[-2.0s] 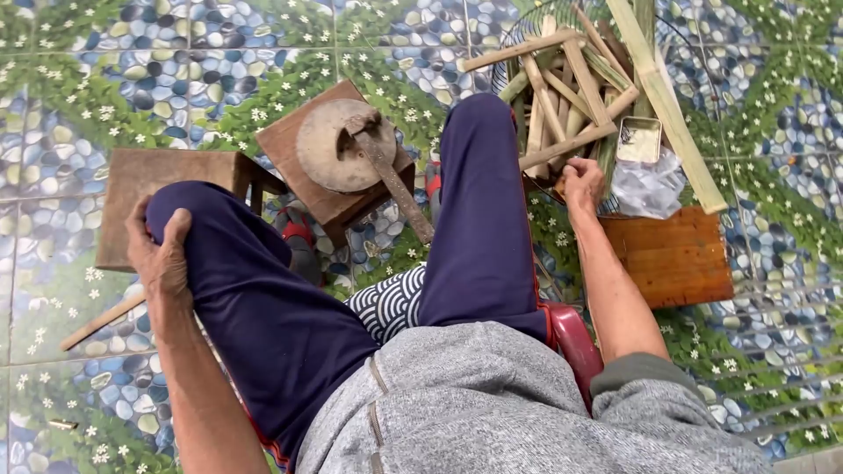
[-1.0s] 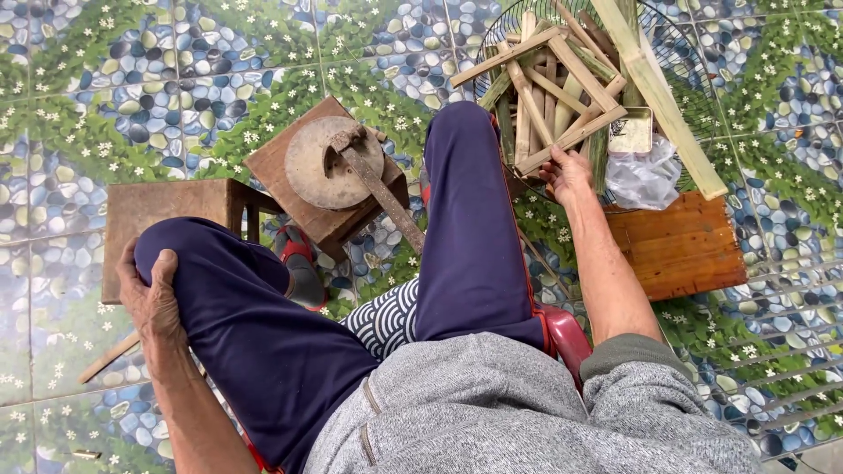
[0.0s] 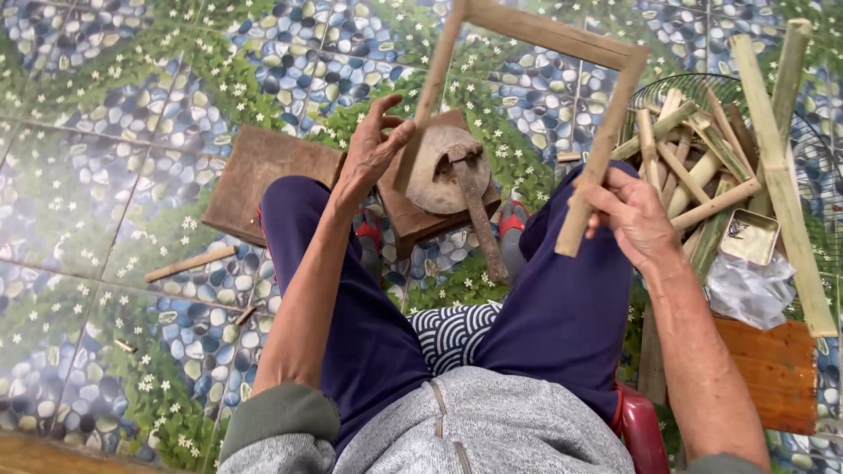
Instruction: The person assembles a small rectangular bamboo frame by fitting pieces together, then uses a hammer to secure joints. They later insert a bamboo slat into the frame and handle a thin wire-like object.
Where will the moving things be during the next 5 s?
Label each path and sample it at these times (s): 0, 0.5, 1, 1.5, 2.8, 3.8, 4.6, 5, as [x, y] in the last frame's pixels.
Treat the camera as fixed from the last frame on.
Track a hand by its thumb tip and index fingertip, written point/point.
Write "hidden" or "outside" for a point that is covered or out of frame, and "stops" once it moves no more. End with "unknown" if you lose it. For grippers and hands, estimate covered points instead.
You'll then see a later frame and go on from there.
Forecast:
U-shaped bamboo frame: [519, 118] [422, 135] [407, 111] [428, 115] [423, 103] [451, 117] [440, 113] [437, 115]
round bamboo crossbar: [649, 154] [649, 154] [649, 154] [650, 162] [582, 69] [449, 121] [439, 112] [437, 113]
left hand: [411, 124]/[402, 95] [350, 127]/[361, 130] [342, 117]/[343, 117] [356, 121]/[366, 121] [340, 107]/[354, 105] [362, 110]/[366, 103] [358, 112]/[366, 112] [356, 114]/[364, 112]
right hand: [584, 191]/[577, 188] [498, 166]/[492, 168] [745, 124]/[734, 126] [635, 206]/[663, 200] [574, 91]/[569, 82] [510, 97]/[500, 110] [525, 82]/[498, 96] [512, 94]/[501, 97]

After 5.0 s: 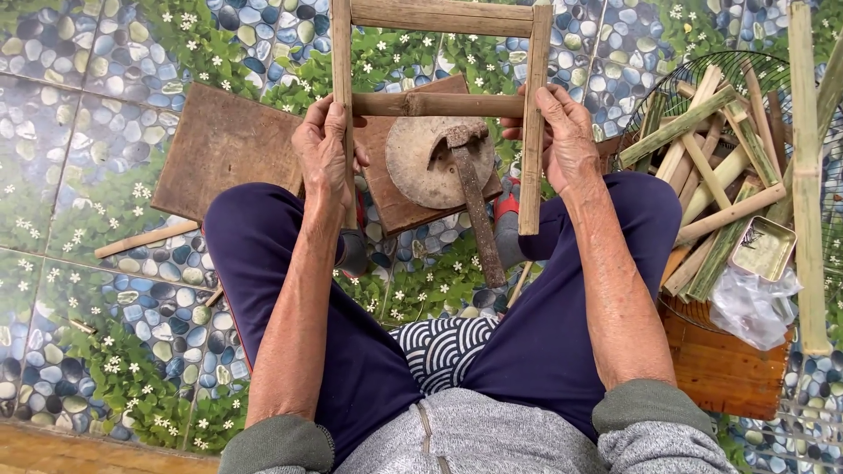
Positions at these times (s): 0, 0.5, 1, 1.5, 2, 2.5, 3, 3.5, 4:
U-shaped bamboo frame: [440, 112] [438, 109] [439, 109] [437, 108] [434, 113] [444, 155] [438, 168] [435, 141] [425, 138]
round bamboo crossbar: [439, 105] [437, 105] [437, 105] [436, 105] [434, 111] [442, 147] [437, 162] [432, 131] [424, 113]
left hand: [335, 105]/[345, 98] [334, 104]/[342, 93] [334, 103]/[342, 93] [332, 104]/[335, 87] [334, 106]/[338, 94] [362, 148]/[362, 140] [365, 169]/[364, 165] [350, 152]/[351, 148] [340, 144]/[339, 136]
right hand: [538, 93]/[522, 91] [540, 93]/[517, 96] [539, 93]/[520, 93] [536, 91]/[519, 95] [529, 97]/[512, 100] [518, 128]/[511, 132] [505, 139]/[504, 142] [536, 111]/[504, 114] [481, 186]/[494, 189]

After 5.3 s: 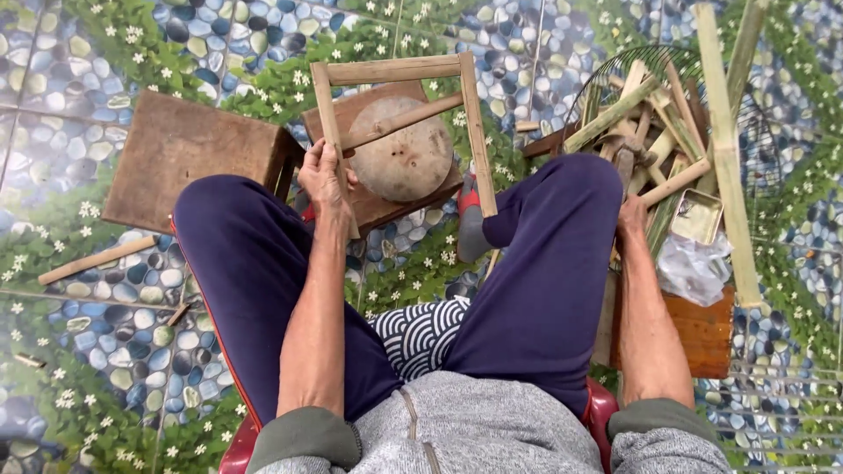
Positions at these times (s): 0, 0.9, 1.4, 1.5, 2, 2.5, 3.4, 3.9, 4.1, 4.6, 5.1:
U-shaped bamboo frame: [406, 145] [401, 125] [398, 125] [398, 128] [394, 156] stops
round bamboo crossbar: [402, 121] [395, 110] [395, 107] [394, 112] [391, 145] [393, 151] [390, 156] stops
rusty claw hammer: [623, 191] [609, 156] stops
round gray anvil disc: [400, 149] [399, 149] [385, 153] [378, 155] stops
left hand: [330, 144]/[325, 139] [326, 139]/[323, 134] [324, 138]/[322, 133] [324, 141]/[322, 136] [326, 162]/[323, 158] [327, 163]/[326, 161] [323, 164]/[324, 161] [327, 175]/[321, 164] [328, 175]/[322, 164] [329, 185]/[321, 168] [332, 185]/[322, 168]
right hand: [612, 193]/[616, 201] [426, 172]/[449, 139] [420, 167]/[429, 130] [416, 172]/[422, 136] [445, 149]/[467, 114] [446, 159]/[449, 122] [444, 160]/[451, 133] [444, 157]/[450, 132] [445, 159]/[451, 134] [448, 154]/[454, 133] [449, 152]/[454, 133]

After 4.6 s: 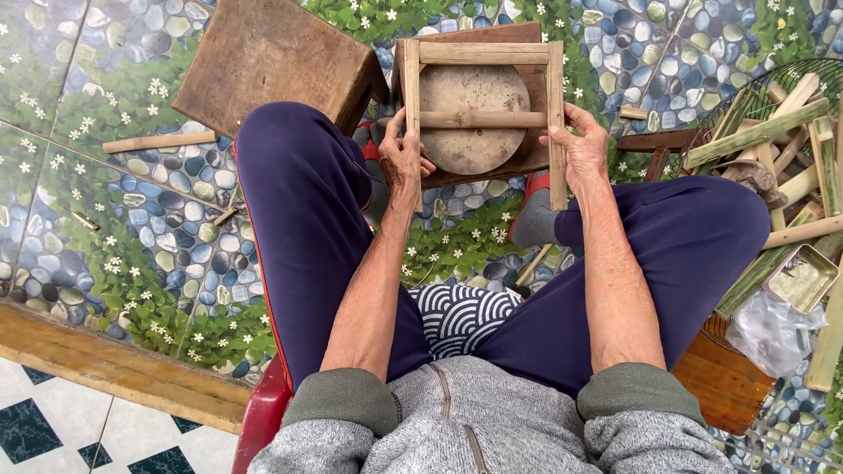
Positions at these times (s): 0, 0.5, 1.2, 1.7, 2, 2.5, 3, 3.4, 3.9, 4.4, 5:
right hand: [550, 128]/[563, 105] [551, 127]/[564, 105] [548, 127]/[562, 106] [548, 124]/[557, 126] [548, 125]/[560, 121] [549, 123]/[562, 114] [549, 124]/[561, 112] [551, 124]/[569, 112] outside/[829, 366] [819, 227]/[811, 201] [695, 230]/[715, 202]

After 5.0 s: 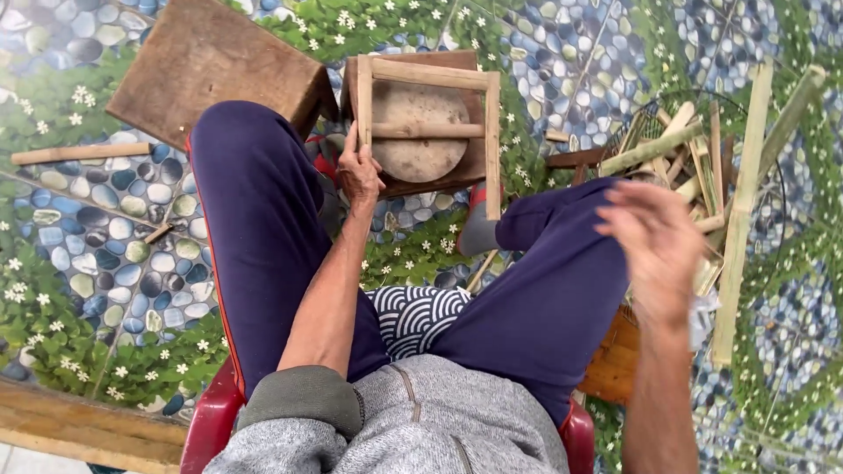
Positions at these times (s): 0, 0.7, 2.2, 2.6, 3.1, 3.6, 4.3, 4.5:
rusty claw hammer: [652, 192] [652, 192] [414, 171] [422, 182] [416, 171] [418, 162] [426, 150] [416, 164]
right hand: [614, 212]/[626, 187] [642, 236]/[652, 233] [406, 184]/[415, 165] [414, 193]/[420, 177] [406, 182]/[417, 165] [406, 178]/[420, 157] [411, 168]/[429, 157] [405, 177]/[422, 161]

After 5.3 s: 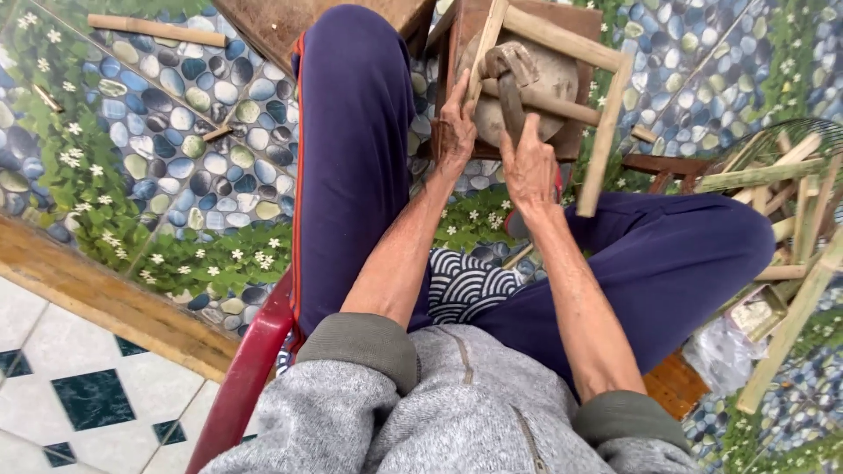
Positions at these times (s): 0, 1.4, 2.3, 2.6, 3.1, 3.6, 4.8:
U-shaped bamboo frame: [541, 103] [541, 108] [547, 106] [546, 112] [549, 111] [498, 63] [479, 47]
round bamboo crossbar: [540, 101] [541, 107] [545, 105] [545, 109] [550, 107] [502, 57] [481, 43]
rusty claw hammer: [515, 121] [527, 130] [523, 131] [617, 138] [611, 172] [565, 145] [549, 153]
left hand: [470, 110]/[467, 71] [471, 105]/[450, 72] [471, 102]/[447, 90] [472, 103]/[456, 106] [474, 92]/[470, 109] [436, 42]/[417, 43] [527, 125]/[533, 81]
right hand: [506, 134]/[522, 135] [515, 141]/[534, 138] [510, 141]/[527, 136] [592, 138]/[613, 130] [603, 152]/[606, 152] [550, 133]/[562, 129] [542, 137]/[544, 144]

